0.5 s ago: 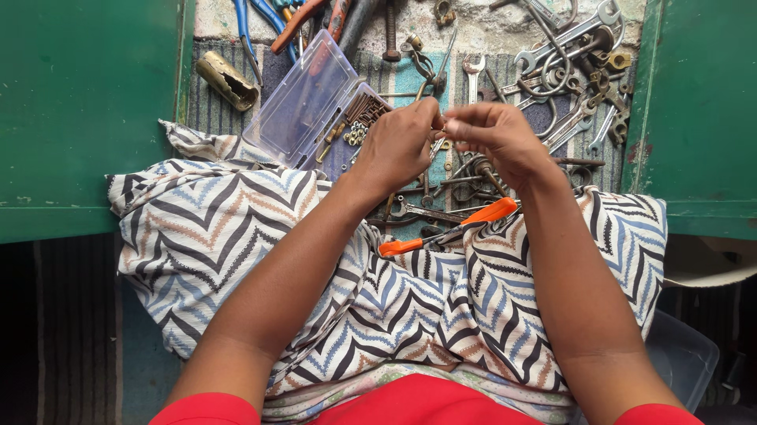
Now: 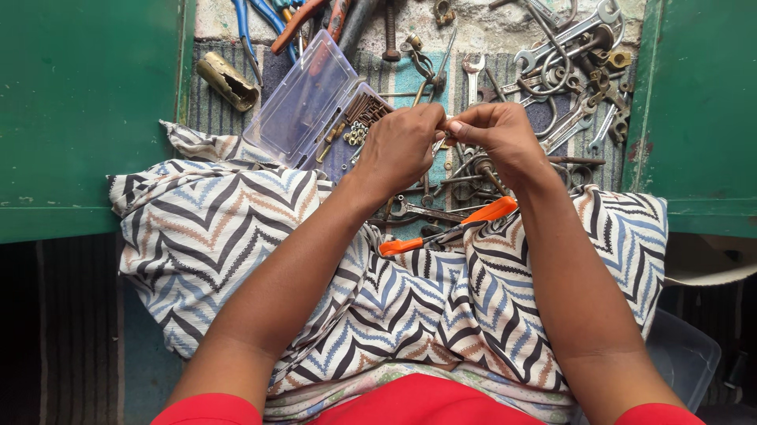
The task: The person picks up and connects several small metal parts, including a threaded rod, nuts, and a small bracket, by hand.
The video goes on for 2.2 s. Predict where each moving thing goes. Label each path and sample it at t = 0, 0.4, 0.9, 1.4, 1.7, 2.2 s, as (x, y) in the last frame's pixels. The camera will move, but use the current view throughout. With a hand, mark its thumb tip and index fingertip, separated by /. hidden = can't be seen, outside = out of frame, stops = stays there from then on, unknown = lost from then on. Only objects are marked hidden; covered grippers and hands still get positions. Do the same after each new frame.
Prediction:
right hand: (452, 128)/(447, 127) (455, 118)/(443, 138) (440, 139)/(438, 133) (438, 134)/(437, 133) (441, 143)/(440, 132) (435, 142)/(441, 136)

